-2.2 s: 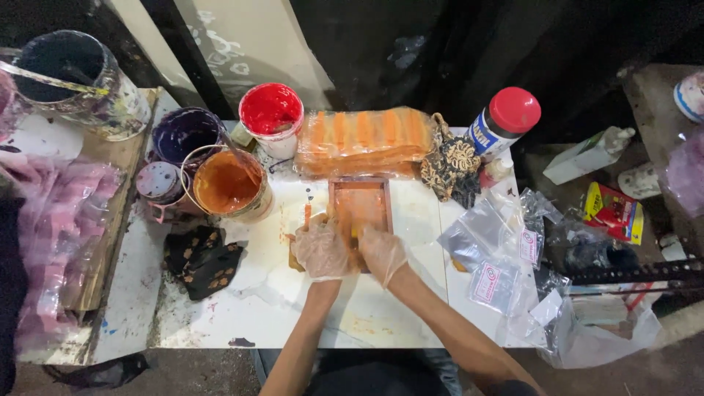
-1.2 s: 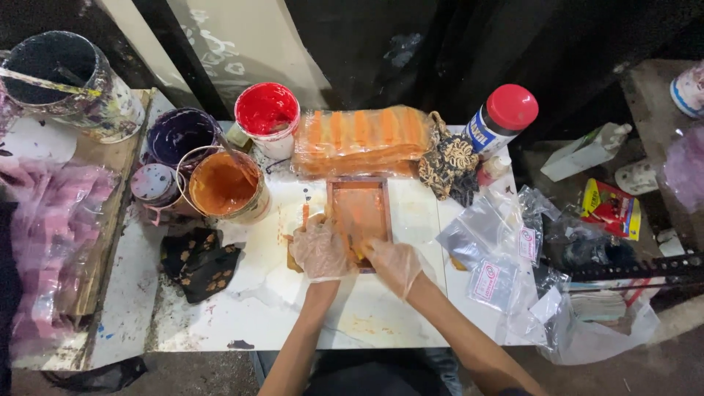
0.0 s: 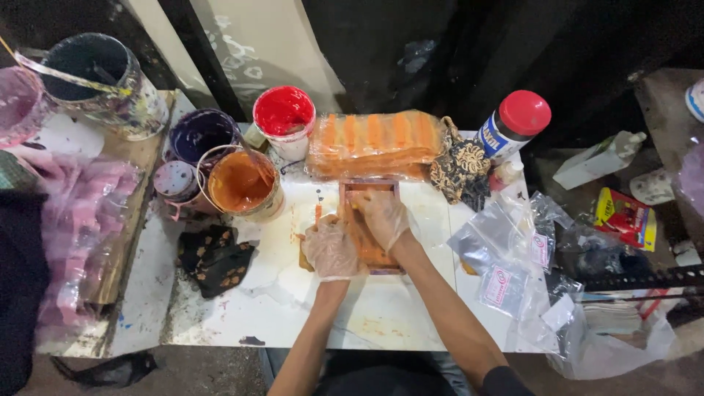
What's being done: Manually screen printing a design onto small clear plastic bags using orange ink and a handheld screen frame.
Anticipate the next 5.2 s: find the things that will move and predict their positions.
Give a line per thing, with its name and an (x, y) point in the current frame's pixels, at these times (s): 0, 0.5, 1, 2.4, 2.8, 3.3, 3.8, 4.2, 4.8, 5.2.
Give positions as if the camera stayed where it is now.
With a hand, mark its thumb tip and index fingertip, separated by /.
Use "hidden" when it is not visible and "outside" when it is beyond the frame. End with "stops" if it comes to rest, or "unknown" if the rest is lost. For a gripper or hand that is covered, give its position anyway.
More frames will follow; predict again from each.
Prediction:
small yellow squeegee: (356, 201) (373, 245) (367, 241) (377, 204) (364, 256) (357, 197) (373, 259) (378, 196) (365, 242) (368, 196)
right hand: (360, 203)/(358, 207) (379, 243)/(380, 245) (374, 238)/(373, 243) (378, 205)/(378, 205) (360, 262)/(365, 256) (361, 202)/(359, 200) (375, 257)/(371, 263) (374, 201)/(378, 201) (369, 245)/(372, 246) (366, 200)/(369, 199)

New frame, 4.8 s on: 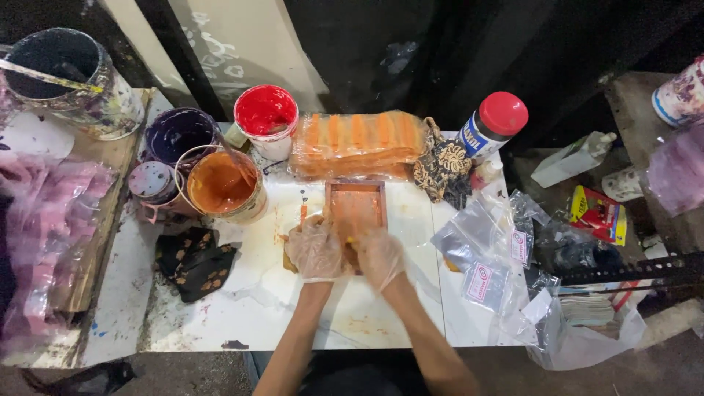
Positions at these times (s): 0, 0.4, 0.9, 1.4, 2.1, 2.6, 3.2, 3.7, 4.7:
small yellow squeegee: (352, 240) (355, 193) (354, 222) (354, 244) (367, 215) (365, 181) stops
left hand: (326, 233)/(325, 229) (330, 230)/(329, 224) (331, 231)/(330, 225) (328, 234)/(327, 229) (327, 234)/(327, 228) (339, 220)/(332, 221) (290, 216)/(289, 216) (293, 218)/(288, 226) (292, 216)/(289, 218)
right hand: (356, 242)/(359, 243) (352, 198)/(355, 196) (366, 227)/(358, 226) (360, 244)/(358, 249) (370, 219)/(368, 213) (367, 179)/(367, 175) (395, 196)/(392, 200) (415, 217)/(400, 218) (380, 218)/(384, 205)

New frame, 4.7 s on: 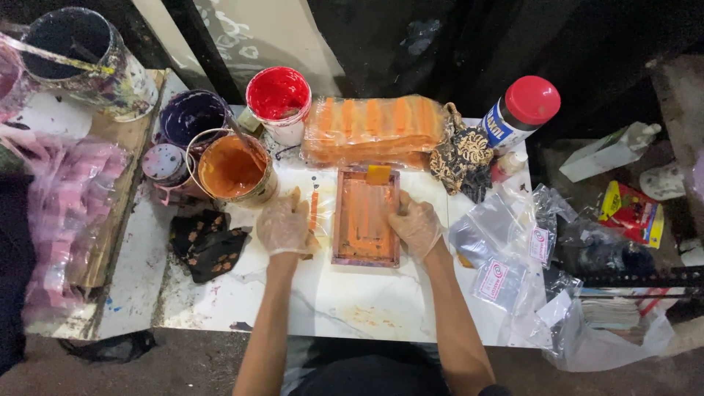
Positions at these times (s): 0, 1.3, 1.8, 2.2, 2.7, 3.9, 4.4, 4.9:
small wooden screen printing frame: (366, 217) (412, 214) (452, 206) (418, 214) (386, 215) (386, 216) (386, 211) (381, 212)
small yellow squeegee: (378, 175) (424, 168) (472, 152) (434, 165) (397, 173) (397, 174) (390, 182) (381, 221)
left hand: (302, 205)/(299, 207) (303, 203)/(298, 200) (313, 206)/(307, 205) (303, 196)/(303, 190) (294, 198)/(293, 193) (306, 192)/(304, 192) (360, 196)/(360, 191) (352, 197)/(351, 197)
right hand: (391, 212)/(396, 199) (440, 205)/(441, 195) (485, 199)/(487, 182) (446, 209)/(450, 195) (407, 207)/(413, 207) (420, 183)/(424, 170) (392, 187)/(395, 196) (377, 220)/(384, 215)

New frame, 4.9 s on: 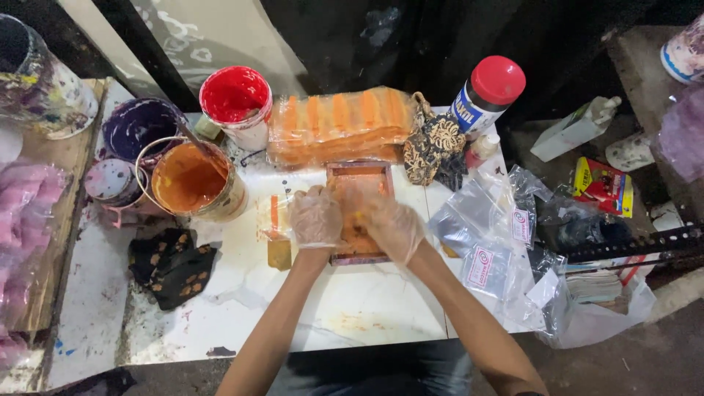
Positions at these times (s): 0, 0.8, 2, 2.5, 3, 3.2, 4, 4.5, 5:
small yellow squeegee: (362, 221) (371, 225) (354, 181) (372, 230) (362, 219) (360, 236) (369, 234) (364, 209) (358, 184)
right hand: (359, 221)/(365, 215) (373, 228)/(375, 237) (359, 184)/(355, 188) (384, 234)/(384, 238) (369, 210)/(368, 215) (372, 229)/(368, 238) (381, 234)/(382, 243) (366, 211)/(366, 216) (364, 192)/(358, 190)

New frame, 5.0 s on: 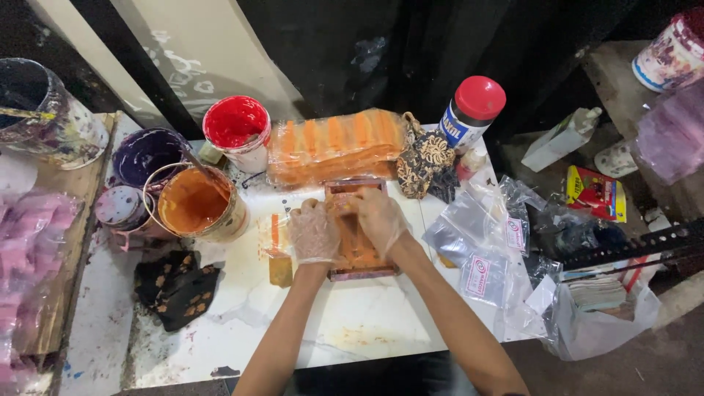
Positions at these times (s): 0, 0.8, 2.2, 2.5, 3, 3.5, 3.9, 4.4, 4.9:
small yellow squeegee: (352, 201) (367, 203) (357, 219) (359, 249) (362, 233) (355, 185) stops
left hand: (328, 218)/(326, 215) (328, 218)/(327, 215) (329, 213)/(328, 218) (330, 213)/(327, 217) (327, 213)/(326, 215) (332, 209)/(329, 210) (293, 196)/(293, 194) (295, 211)/(304, 219) (312, 209)/(307, 197)
right hand: (358, 209)/(353, 207) (363, 212)/(364, 210) (369, 222)/(365, 230) (370, 250)/(365, 256) (365, 233)/(372, 231) (359, 184)/(362, 172) (388, 183)/(391, 193) (397, 186)/(384, 176) (396, 205)/(394, 205)

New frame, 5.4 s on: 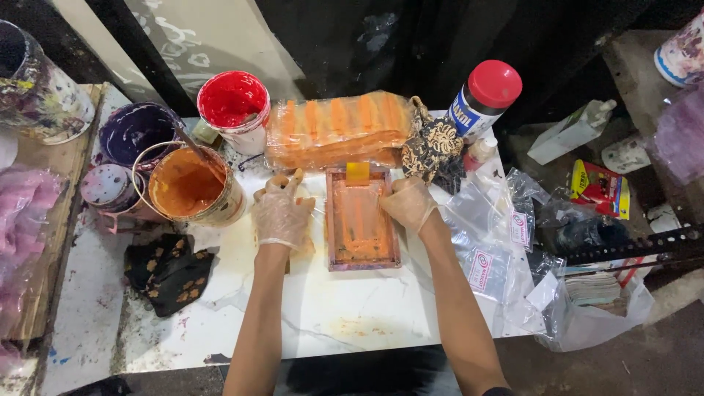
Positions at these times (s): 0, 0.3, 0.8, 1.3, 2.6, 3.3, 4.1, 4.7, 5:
small wooden screen printing frame: (362, 218) (368, 215) (423, 205) (433, 210) (383, 219) stops
small yellow squeegee: (357, 173) (363, 167) (417, 150) (425, 154) (378, 174) stops
clear plastic bag strip with orange stripes: (316, 218) (316, 218) (326, 218) (321, 222) (306, 222) (306, 222) (298, 221) stops
left hand: (312, 203)/(301, 177) (309, 204)/(299, 177) (287, 193)/(286, 177) (280, 233)/(257, 224) (255, 220)/(248, 221) (253, 221)/(248, 217) (326, 206)/(329, 197) (350, 187)/(347, 173) (348, 188)/(343, 175)
right hand: (381, 201)/(390, 201) (384, 198)/(390, 200) (444, 190)/(442, 181) (450, 186)/(449, 177) (400, 202)/(401, 198) (401, 197)/(400, 197) (423, 168)/(420, 184) (400, 171)/(403, 169) (389, 167)/(390, 161)

